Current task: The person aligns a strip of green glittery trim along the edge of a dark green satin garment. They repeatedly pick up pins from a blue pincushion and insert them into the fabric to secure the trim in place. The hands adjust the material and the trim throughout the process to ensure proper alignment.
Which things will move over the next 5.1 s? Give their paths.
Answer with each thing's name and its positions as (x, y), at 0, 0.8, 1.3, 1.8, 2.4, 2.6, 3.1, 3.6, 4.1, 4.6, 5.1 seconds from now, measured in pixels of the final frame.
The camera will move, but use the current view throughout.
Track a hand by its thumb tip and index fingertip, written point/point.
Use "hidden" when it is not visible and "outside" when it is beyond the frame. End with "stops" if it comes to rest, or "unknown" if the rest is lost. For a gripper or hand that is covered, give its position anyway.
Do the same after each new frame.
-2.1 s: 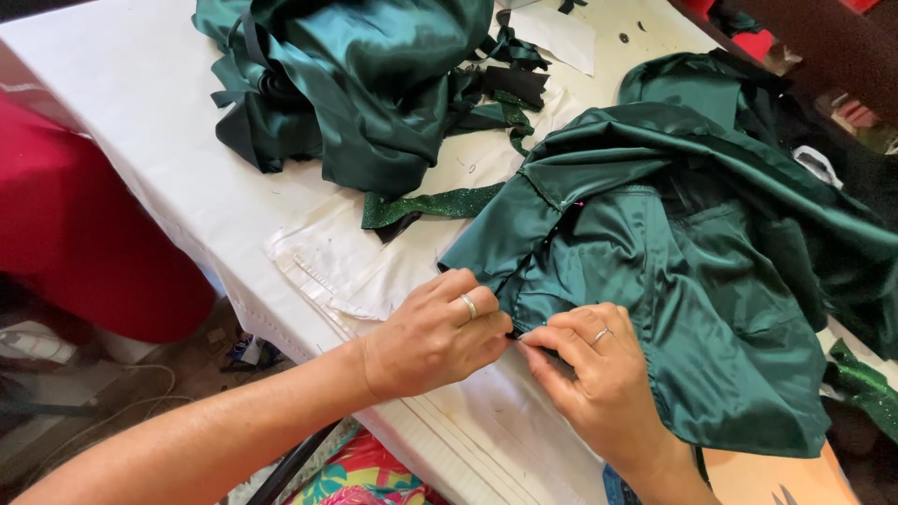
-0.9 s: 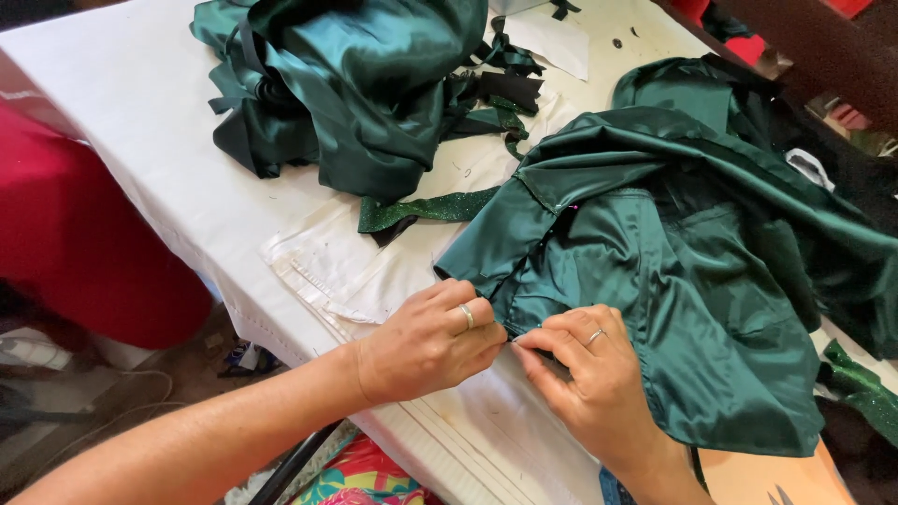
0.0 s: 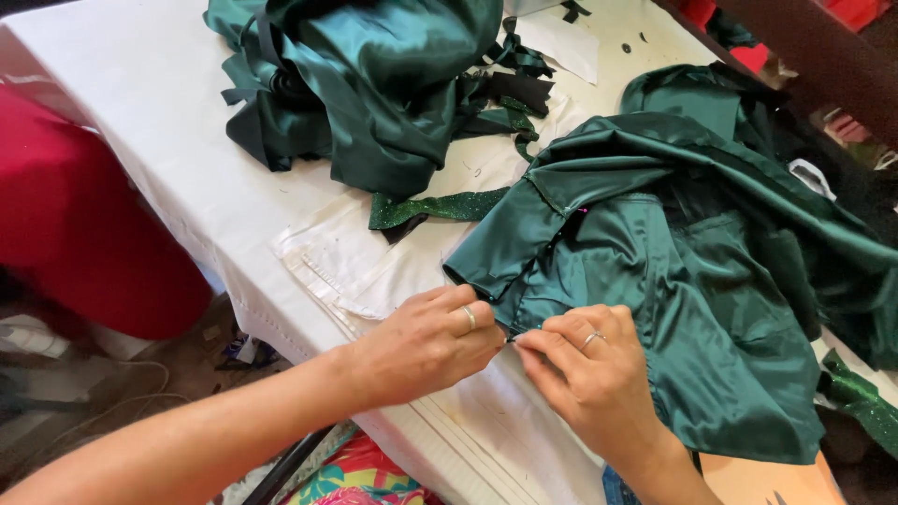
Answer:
dark green satin garment: (662, 267) (664, 262) (662, 263) (663, 263) (657, 267) (656, 267) (648, 270) (644, 271) (647, 268) (659, 268) (664, 269)
green glittery trim strip: hidden (600, 389) (589, 386) (585, 382) hidden hidden hidden (563, 377) (560, 375) (575, 384) (579, 384)
left hand: (504, 340)/(493, 338) (533, 335)/(529, 357) (532, 367)/(527, 352) (526, 357)/(514, 354) (519, 346)/(522, 338) (521, 338)/(516, 335) (526, 334)/(497, 326) (520, 331)/(485, 326) (521, 331)/(484, 331) (517, 356)/(504, 331) (521, 354)/(508, 322)
right hand: (523, 343)/(527, 340) (552, 371)/(560, 373) (542, 370)/(551, 372) (537, 369)/(550, 366) (532, 355)/(540, 367) (531, 355)/(536, 359) (521, 345)/(534, 356) (538, 341)/(541, 349) (537, 336)/(540, 348) (536, 347)/(539, 355) (535, 344)/(538, 347)

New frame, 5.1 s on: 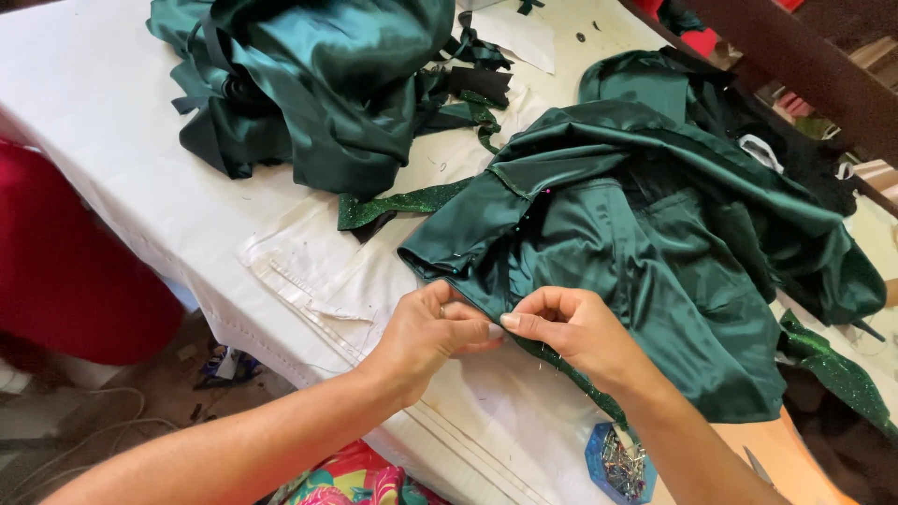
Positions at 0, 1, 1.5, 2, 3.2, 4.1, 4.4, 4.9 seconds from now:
dark green satin garment: (623, 241) (632, 243) (637, 242) stops
straight sewing pin: hidden hidden (559, 290) (538, 326) (521, 316) (520, 323) stops
left hand: (495, 336)/(482, 306) (499, 330)/(484, 305) (511, 334)/(467, 319) (515, 342)/(461, 331) (515, 340)/(472, 328) (515, 342)/(478, 327) (522, 339)/(454, 324) (518, 345)/(493, 334)
right hand: (508, 325)/(511, 327) (514, 322)/(517, 322) (582, 294)/(560, 278) (559, 330)/(560, 327) (537, 316)/(540, 313) (529, 309)/(527, 302) (531, 309)/(530, 303) (522, 317)/(521, 314)

